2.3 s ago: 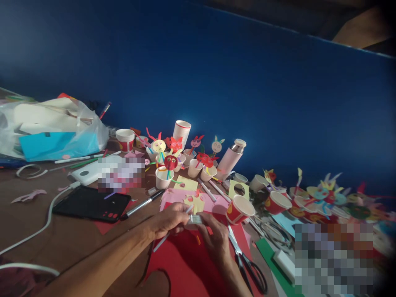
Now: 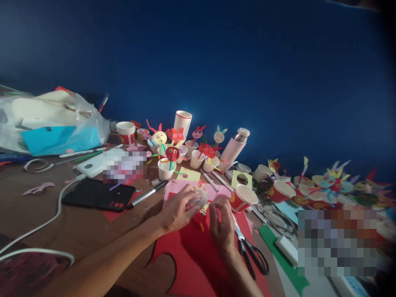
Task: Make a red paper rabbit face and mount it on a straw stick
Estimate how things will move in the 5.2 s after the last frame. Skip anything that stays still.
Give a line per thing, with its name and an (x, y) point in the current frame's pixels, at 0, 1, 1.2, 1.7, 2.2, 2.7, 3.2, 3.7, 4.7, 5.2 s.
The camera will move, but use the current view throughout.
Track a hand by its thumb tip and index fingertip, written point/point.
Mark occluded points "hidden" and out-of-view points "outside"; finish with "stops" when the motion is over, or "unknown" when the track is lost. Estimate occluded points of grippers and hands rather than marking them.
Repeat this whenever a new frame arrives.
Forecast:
pale plastic straw: (191, 204) (193, 204) (190, 203) (185, 194) (184, 191) (183, 191) (178, 185) (179, 187) (171, 206) (171, 210)
roll of clear tape: (200, 198) (202, 204) (200, 204) (196, 191) (191, 191) (188, 196) (184, 200) (186, 196) (187, 197) (185, 203)
left hand: (202, 206)/(204, 205) (206, 208)/(202, 211) (205, 209)/(201, 211) (196, 199)/(194, 199) (194, 193)/(190, 198) (194, 194)/(180, 198) (190, 187)/(188, 182) (188, 190)/(188, 187) (186, 190)/(188, 193) (188, 193)/(193, 197)
right hand: (213, 207)/(210, 208) (212, 203)/(209, 204) (210, 198)/(208, 198) (204, 177)/(201, 178) (206, 175)/(204, 174) (201, 176)/(199, 176) (191, 181)/(186, 182) (198, 179)/(193, 180) (194, 183)/(194, 176) (193, 184)/(193, 178)

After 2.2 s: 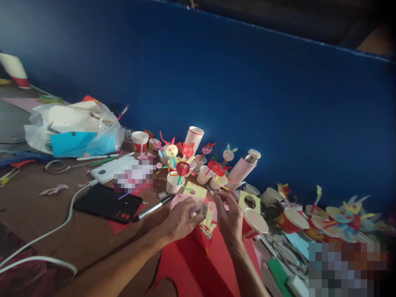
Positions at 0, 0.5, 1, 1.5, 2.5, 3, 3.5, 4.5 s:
pale plastic straw: (194, 210) (192, 210) (189, 203) (189, 206) (181, 226) (181, 230) (182, 230) (179, 228)
roll of clear tape: (202, 211) (198, 217) (194, 220) (196, 217) (198, 219) (196, 224) stops
left hand: (205, 214)/(200, 218) (204, 215)/(189, 217) (201, 207)/(199, 201) (199, 210)/(199, 207) (198, 211)/(200, 214) (199, 213)/(205, 219) (200, 213)/(204, 220) (195, 211)/(201, 217)
right hand: (218, 196)/(216, 195) (213, 197)/(210, 196) (203, 202)/(198, 202) (211, 200)/(205, 200) (206, 203)/(206, 196) (204, 204)/(205, 197) (203, 204)/(204, 199) (204, 200)/(202, 199)

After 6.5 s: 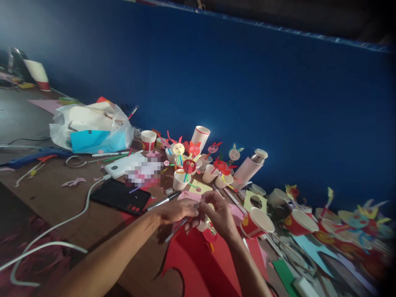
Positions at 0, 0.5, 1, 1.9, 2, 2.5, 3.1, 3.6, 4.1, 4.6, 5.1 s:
pale plastic straw: (182, 224) (182, 223) (184, 217) (184, 209) (186, 207) (185, 215) (184, 216) (183, 214) (182, 220) (181, 221) (181, 214)
roll of clear tape: (202, 224) (204, 224) (202, 219) (205, 217) (206, 219) (204, 221) (206, 220) (203, 221) (202, 222) (201, 219) (198, 217)
left hand: (202, 214)/(203, 222) (203, 214)/(203, 221) (203, 205)/(202, 216) (200, 194)/(200, 205) (201, 196)/(201, 207) (202, 202)/(198, 215) (201, 202)/(200, 210) (201, 201)/(202, 207) (201, 205)/(198, 213) (200, 202)/(200, 211) (201, 200)/(200, 208)
right hand: (202, 203)/(203, 200) (202, 201)/(203, 201) (205, 199)/(206, 198) (210, 195)/(208, 197) (207, 196)/(207, 198) (204, 199)/(205, 202) (205, 200)/(205, 202) (205, 200)/(205, 201) (204, 201)/(204, 203) (202, 201)/(201, 204) (207, 197)/(203, 198)

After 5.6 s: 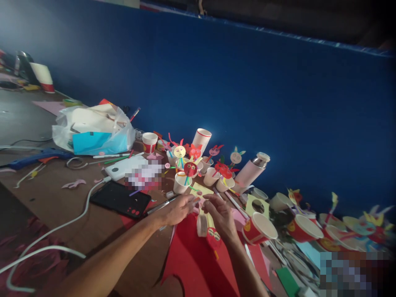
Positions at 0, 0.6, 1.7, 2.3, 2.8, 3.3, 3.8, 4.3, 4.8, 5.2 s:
pale plastic straw: (184, 213) (184, 212) (184, 216) (185, 213) (182, 214) (177, 216) (179, 226) (178, 229) (179, 230) (183, 222)
left hand: (201, 201)/(202, 206) (198, 207)/(199, 213) stops
right hand: (206, 202)/(203, 198) (200, 206)/(198, 201) (202, 204)/(202, 198) (199, 208)/(199, 199) (198, 208)/(194, 205) (199, 208)/(197, 204) (199, 220)/(194, 210) (199, 221)/(194, 217) (200, 220)/(196, 218) (203, 210)/(203, 215)

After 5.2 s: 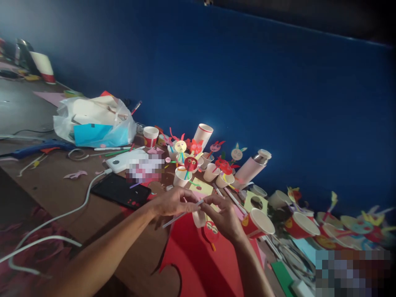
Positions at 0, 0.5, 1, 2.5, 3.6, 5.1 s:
pale plastic straw: (183, 214) (185, 203) (180, 209) (180, 214) (177, 215) (175, 211)
right hand: (203, 203)/(201, 208) (200, 202)/(198, 194) (200, 203)/(197, 200) (201, 201)/(198, 198) (199, 203)/(196, 196) (197, 204)/(196, 200)

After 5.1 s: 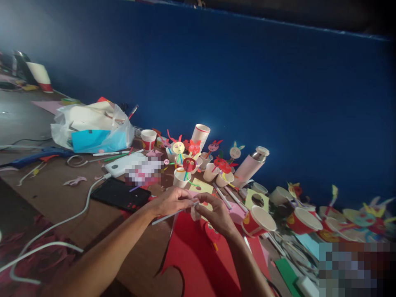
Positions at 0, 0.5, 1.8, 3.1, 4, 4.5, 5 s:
pale plastic straw: (174, 213) (177, 210) (177, 208) (175, 208) (174, 213) (177, 209) (191, 197)
roll of clear tape: (196, 212) (197, 211) (197, 213) (198, 218) (198, 216) (202, 213) (209, 210)
left hand: (198, 202)/(197, 210) (197, 199)/(198, 205) (194, 199)/(193, 204) (190, 197)/(189, 198) (191, 204)/(193, 204) (198, 200)/(199, 203) (208, 193)/(204, 199)
right hand: (197, 205)/(195, 200) (197, 202)/(194, 201) (193, 210)/(196, 204) (196, 204)/(195, 209) (197, 204)/(193, 202) (200, 200)/(199, 203) (208, 195)/(205, 198)

